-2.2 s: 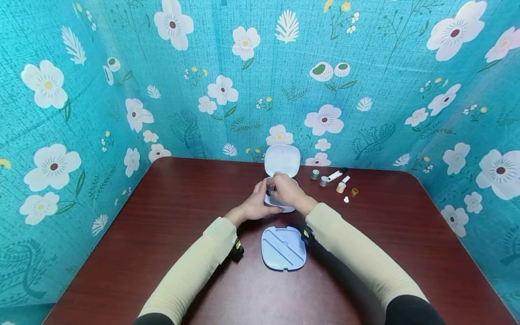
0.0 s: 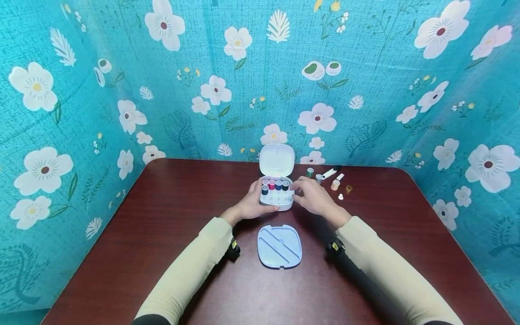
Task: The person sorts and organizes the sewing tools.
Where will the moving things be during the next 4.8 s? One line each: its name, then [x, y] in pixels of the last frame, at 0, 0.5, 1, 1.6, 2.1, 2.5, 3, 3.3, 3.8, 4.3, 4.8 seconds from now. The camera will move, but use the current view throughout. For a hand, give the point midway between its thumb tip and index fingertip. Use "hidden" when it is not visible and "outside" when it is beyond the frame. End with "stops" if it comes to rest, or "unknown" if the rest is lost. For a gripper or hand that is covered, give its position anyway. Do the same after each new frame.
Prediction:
pale yellow thread spool: [335, 185] [335, 185] hidden hidden [336, 183] [336, 184] [336, 183] [335, 184] [332, 186] [331, 187] [324, 187]
right hand: [296, 193] [306, 192] [320, 188] [334, 183] [340, 181] [340, 181] [339, 181] [338, 181] [337, 183] [337, 182] [331, 183]

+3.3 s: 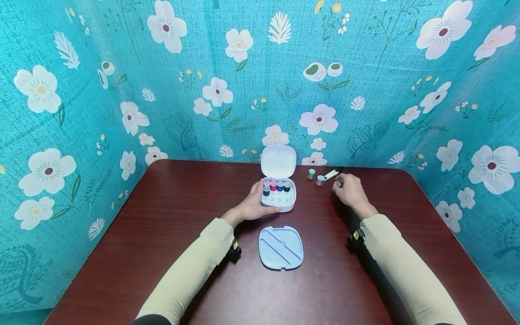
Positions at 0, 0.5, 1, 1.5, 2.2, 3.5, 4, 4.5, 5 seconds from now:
pale yellow thread spool: [336, 185] [334, 187] [332, 188] [325, 188] [316, 187] [300, 188] [294, 186] [288, 186] [282, 186]
right hand: [340, 182] [338, 184] [339, 183] [333, 184] [323, 183] [306, 184] [299, 182] [293, 182] [287, 183]

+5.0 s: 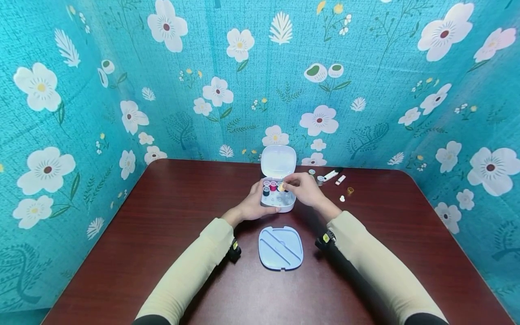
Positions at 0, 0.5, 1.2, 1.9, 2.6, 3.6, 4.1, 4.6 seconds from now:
right hand: [287, 183] [284, 184] [278, 188] [275, 191] [274, 191] [286, 193] [294, 195] [299, 193]

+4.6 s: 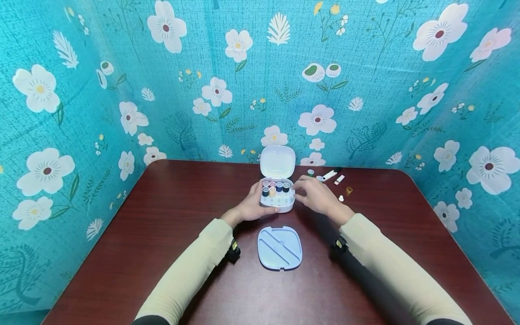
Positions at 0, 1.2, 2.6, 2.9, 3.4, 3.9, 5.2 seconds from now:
gray thread spool: [319, 180] [320, 180] [314, 184] [310, 186] [304, 187] [299, 186] [283, 187]
right hand: [298, 193] [321, 181] [318, 182] [315, 182] [310, 182] [305, 183] [286, 187]

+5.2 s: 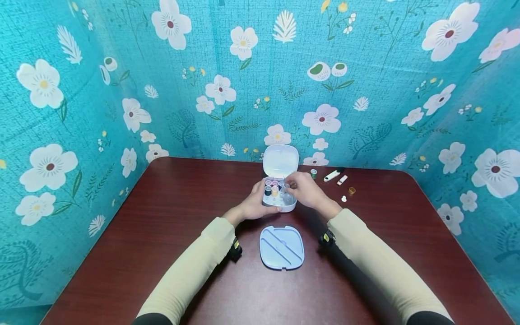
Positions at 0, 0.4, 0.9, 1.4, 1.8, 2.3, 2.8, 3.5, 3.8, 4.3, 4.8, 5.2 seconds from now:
right hand: [289, 186] [286, 190] [286, 191] [284, 191] [287, 189] [295, 188] [301, 187] [314, 185] [320, 183] [322, 173] stops

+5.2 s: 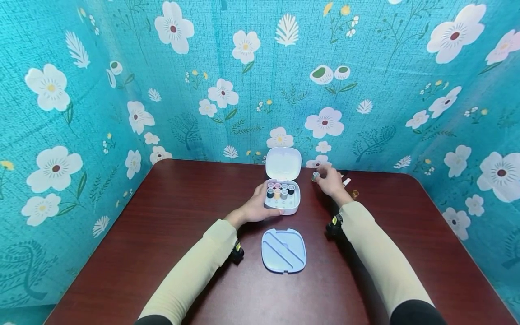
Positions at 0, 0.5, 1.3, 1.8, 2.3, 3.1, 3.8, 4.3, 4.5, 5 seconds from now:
green thread spool: [315, 177] [311, 179] [309, 180] [305, 184] [299, 186] [293, 190] stops
right hand: [321, 173] [318, 176] [315, 177] [311, 180] [306, 183] [297, 188] [295, 191] stops

